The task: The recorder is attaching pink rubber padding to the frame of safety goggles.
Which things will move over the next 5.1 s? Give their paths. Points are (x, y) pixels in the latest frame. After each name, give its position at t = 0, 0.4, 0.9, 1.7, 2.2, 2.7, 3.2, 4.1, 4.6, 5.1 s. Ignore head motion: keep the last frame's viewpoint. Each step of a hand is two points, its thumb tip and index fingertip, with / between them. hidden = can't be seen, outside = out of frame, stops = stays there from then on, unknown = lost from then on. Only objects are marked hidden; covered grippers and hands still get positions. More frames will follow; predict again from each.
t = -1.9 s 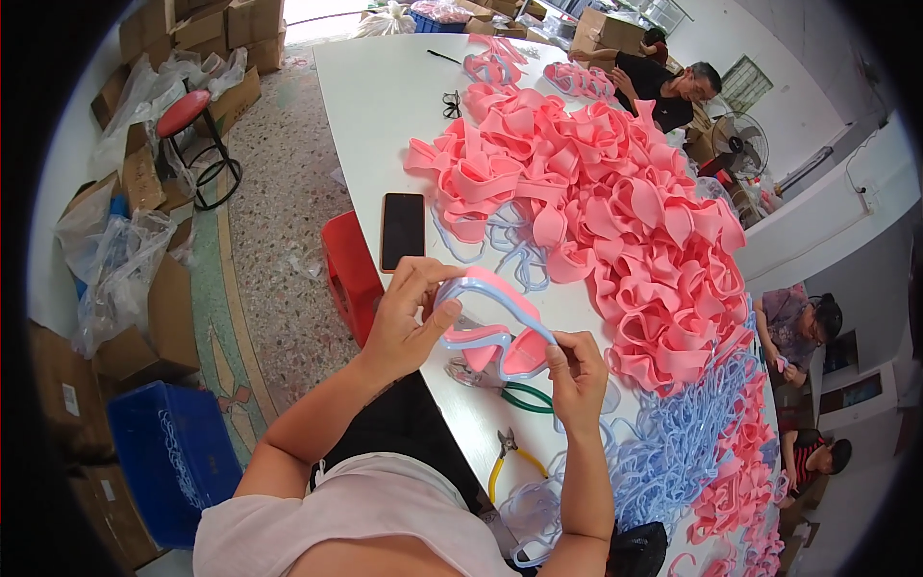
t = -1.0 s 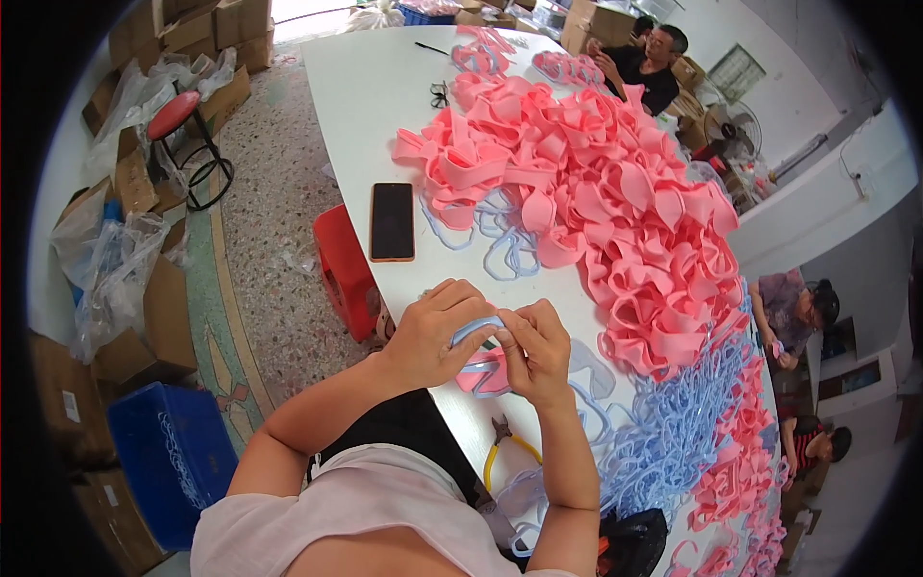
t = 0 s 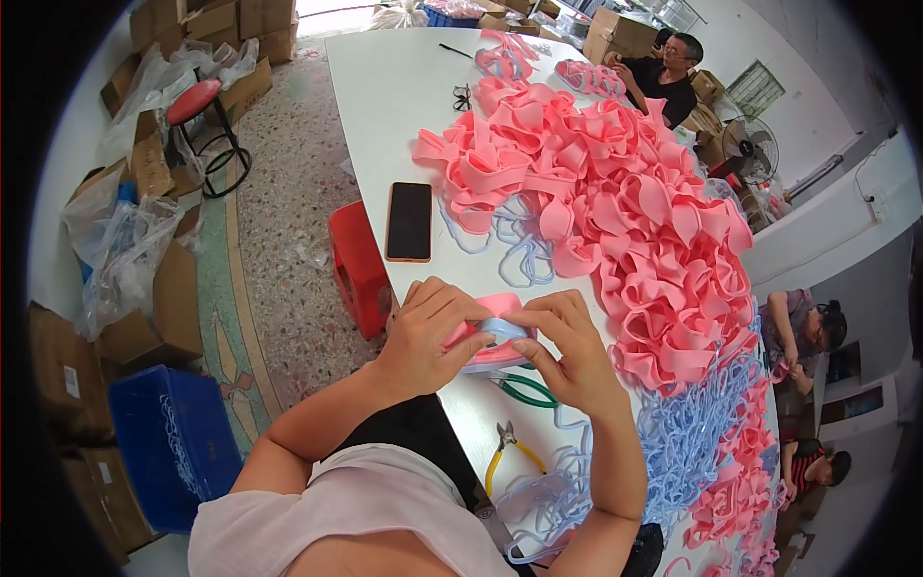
pink and blue safety goggles: (492, 335) (490, 343) (486, 353) (485, 340) (492, 361) (491, 339) (494, 335) (520, 341) (533, 339) (539, 334)
left hand: (488, 339)/(483, 320) (486, 348)/(486, 327) (491, 331)/(494, 316) (462, 326)/(463, 308) (474, 360)/(482, 342) (465, 357)/(473, 335) (475, 355)/(480, 335) (496, 374)/(505, 349) (500, 378)/(507, 350) (511, 372)/(518, 345)
right hand: (516, 345)/(513, 315) (512, 348)/(511, 326) (511, 324)/(510, 315) (543, 332)/(559, 303) (511, 354)/(505, 320) (489, 382)/(503, 358) (501, 363)/(509, 348) (509, 377)/(532, 377) (517, 372)/(536, 359) (530, 367)/(545, 362)

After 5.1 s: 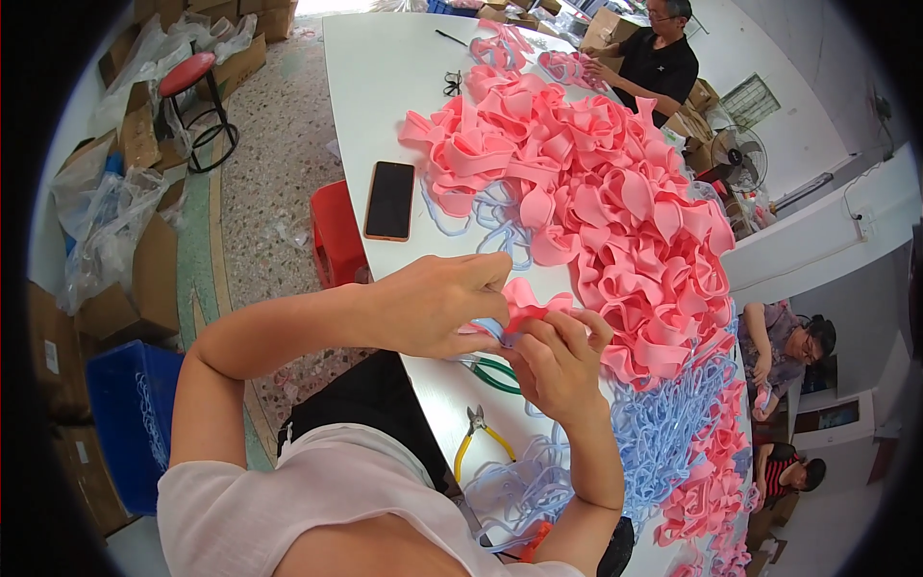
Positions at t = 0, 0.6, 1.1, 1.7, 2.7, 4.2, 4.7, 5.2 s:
pink and blue safety goggles: (518, 313) (515, 305) (512, 291) (460, 244) (434, 247) (414, 219) (417, 217) (423, 202)
bright green-handled pliers: (483, 368) (483, 368) (483, 368) (470, 358) (518, 249) (529, 248) (534, 248) (504, 277)
left hand: (488, 350)/(496, 322) (481, 325)/(493, 307) (495, 319)/(503, 299) (447, 258)/(446, 243) (418, 261)/(420, 249) (405, 244)/(408, 227) (407, 230)/(399, 218) (415, 221)/(407, 201)
right hand: (507, 347)/(522, 342) (527, 332)/(535, 306) (523, 310)/(530, 298) (500, 380)/(506, 357) (562, 253)/(568, 230) (574, 263)/(579, 252) (573, 289)/(571, 264) (536, 315)/(535, 293)

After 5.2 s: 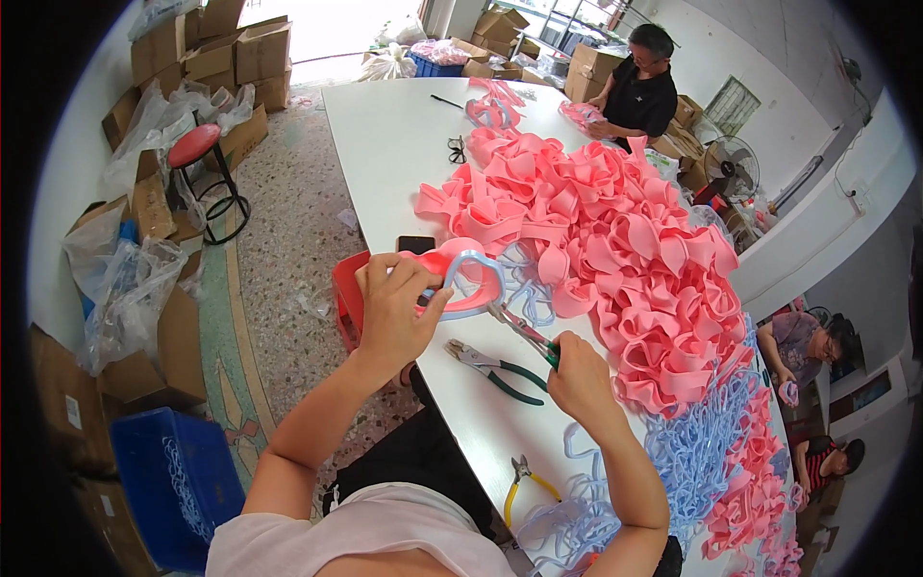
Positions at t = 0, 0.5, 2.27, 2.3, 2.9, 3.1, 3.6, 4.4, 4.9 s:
pink and blue safety goggles: (453, 278) (458, 302) (459, 372) (464, 378) (534, 346) (517, 352) (515, 336) (514, 321) (517, 316)
bright green-handled pliers: (534, 338) (550, 343) (504, 420) stops
left hand: (448, 296)/(438, 280) (409, 305)/(400, 278) (462, 331)/(464, 323) (471, 341)/(474, 333) (486, 322)/(495, 309) (490, 348)/(492, 319) (496, 344)/(506, 316) (505, 371)/(505, 366) (506, 376)/(508, 372)
right hand: (564, 365)/(560, 346) (570, 371)/(567, 362) (521, 382)/(530, 362) (517, 374)/(524, 353) (582, 357)/(559, 333) (573, 363)/(551, 341) (562, 355)/(561, 333) (543, 376)/(568, 352) (547, 374)/(572, 350)

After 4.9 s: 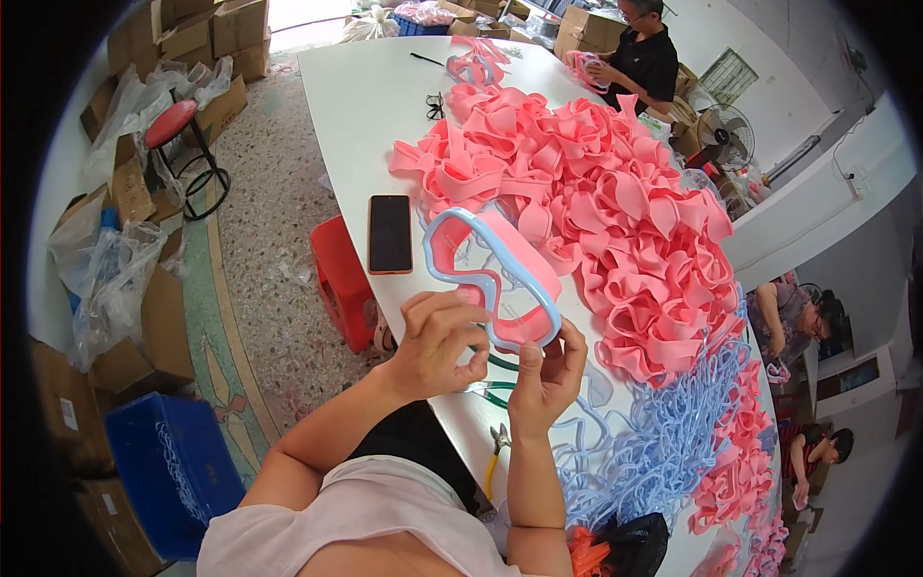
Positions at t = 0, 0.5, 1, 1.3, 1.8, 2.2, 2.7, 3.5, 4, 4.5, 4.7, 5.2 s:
pink and blue safety goggles: (492, 278) (489, 281) (491, 277) (482, 281) (491, 275) (488, 283) (482, 276) (501, 295) (519, 323) (474, 308) (441, 291) (385, 276)
dark green-handled pliers with padded jaws: (499, 359) (499, 359) (499, 359) (499, 359) (499, 359) (499, 359) (499, 359) (499, 359) (499, 359) (499, 359) (482, 338) (512, 293)
left hand: (481, 343)/(482, 339) (478, 326)/(478, 320) (477, 324)/(476, 313) (471, 323)/(467, 317) (477, 324)/(475, 315) (476, 326)/(472, 316) (477, 346)/(477, 349) (450, 303)/(447, 258) (467, 328)/(468, 301) (437, 315)/(436, 289) (402, 302)/(403, 280) (356, 295)/(358, 273)
right hand: (525, 342)/(553, 316) (503, 349)/(535, 324) (508, 346)/(541, 323) (493, 350)/(527, 326) (514, 344)/(545, 321) (495, 353)/(530, 329) (514, 344)/(543, 320) (537, 361)/(575, 334) (559, 362)/(593, 345) (526, 363)/(556, 321) (495, 360)/(500, 320) (540, 327)/(542, 304)

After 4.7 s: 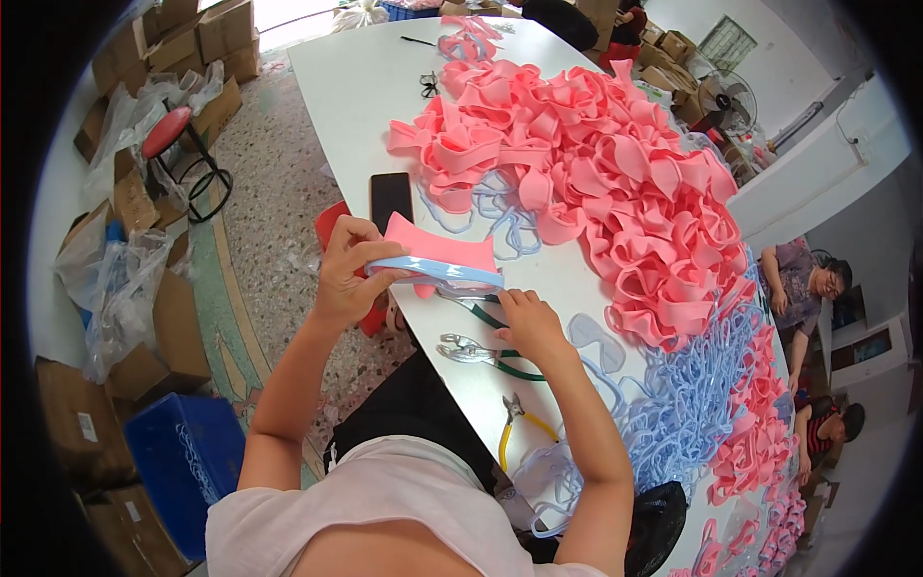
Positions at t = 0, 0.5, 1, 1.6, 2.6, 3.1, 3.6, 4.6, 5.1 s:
pink and blue safety goggles: (437, 260) (381, 250) (390, 251) (393, 255) (438, 269) (750, 374) hidden hidden hidden
dark green-handled pliers with padded jaws: (483, 306) (510, 257) (472, 258) (481, 258) (484, 282) stops
light blue goggle frame: hidden hidden hidden (589, 392) (589, 392) (589, 392) (589, 392) (581, 377) (644, 383)
left hand: (400, 274)/(398, 251) (354, 271)/(354, 248) (379, 281)/(382, 258) (392, 285)/(396, 265) (404, 271)/(403, 251) (466, 259)/(466, 227) (433, 259)/(434, 233) (376, 281)/(382, 283) (488, 326)/(500, 320)
right hand: (501, 329)/(502, 289) (543, 293)/(544, 269) (518, 273)/(515, 216) (511, 253)/(511, 222) (496, 284)/(505, 259) (759, 389)/(772, 388) (747, 378)/(755, 370) (598, 358)/(604, 354) (614, 357)/(613, 352)

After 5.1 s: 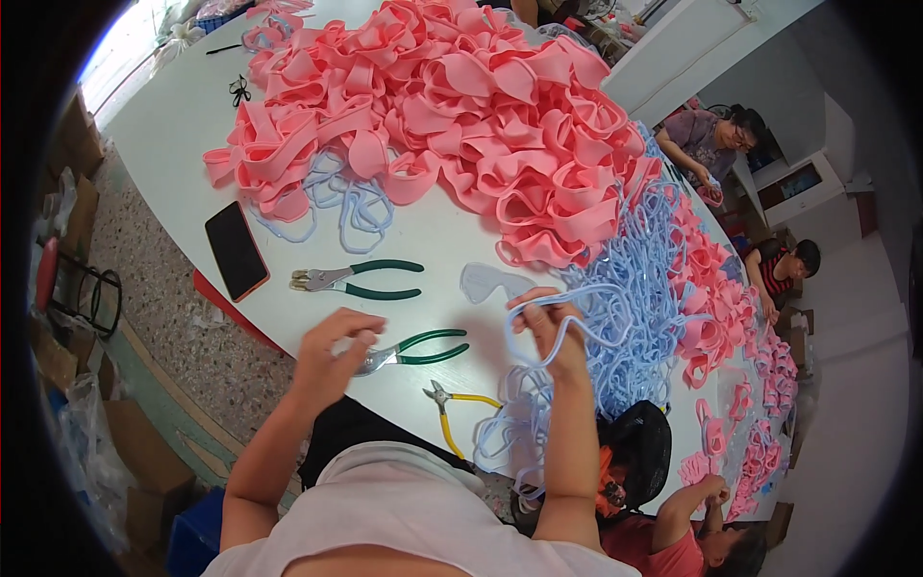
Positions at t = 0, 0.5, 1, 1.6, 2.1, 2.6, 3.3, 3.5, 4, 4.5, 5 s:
light blue goggle frame: (568, 323) (523, 328) (361, 338) (325, 408) (430, 465) (405, 494) (323, 417) (322, 420) (316, 423) (289, 454) (294, 463)
yellow-handled cutters: (450, 405) (450, 405) (450, 405) (446, 406) (437, 354) (432, 371) (360, 396) (359, 397) (351, 401) (305, 434) (295, 406)
left hand: (369, 336)/(378, 323) (455, 334)/(460, 328) (309, 328)/(318, 316) (278, 363)/(286, 359) (416, 389)/(429, 403) (410, 405)/(420, 432) (286, 367)/(293, 371) (285, 368)/(292, 372) (279, 373)/(285, 378) (245, 421)/(251, 426) (242, 432)/(246, 435)
right hand: (524, 305)/(521, 299) (473, 320)/(469, 312) (439, 365)/(427, 332) (467, 398)/(464, 381) (457, 363)/(463, 350) (480, 401)/(394, 368) (399, 410)/(380, 376) (396, 412)/(380, 380) (389, 413)/(374, 389) (337, 430)/(329, 423) (322, 424)/(312, 416)

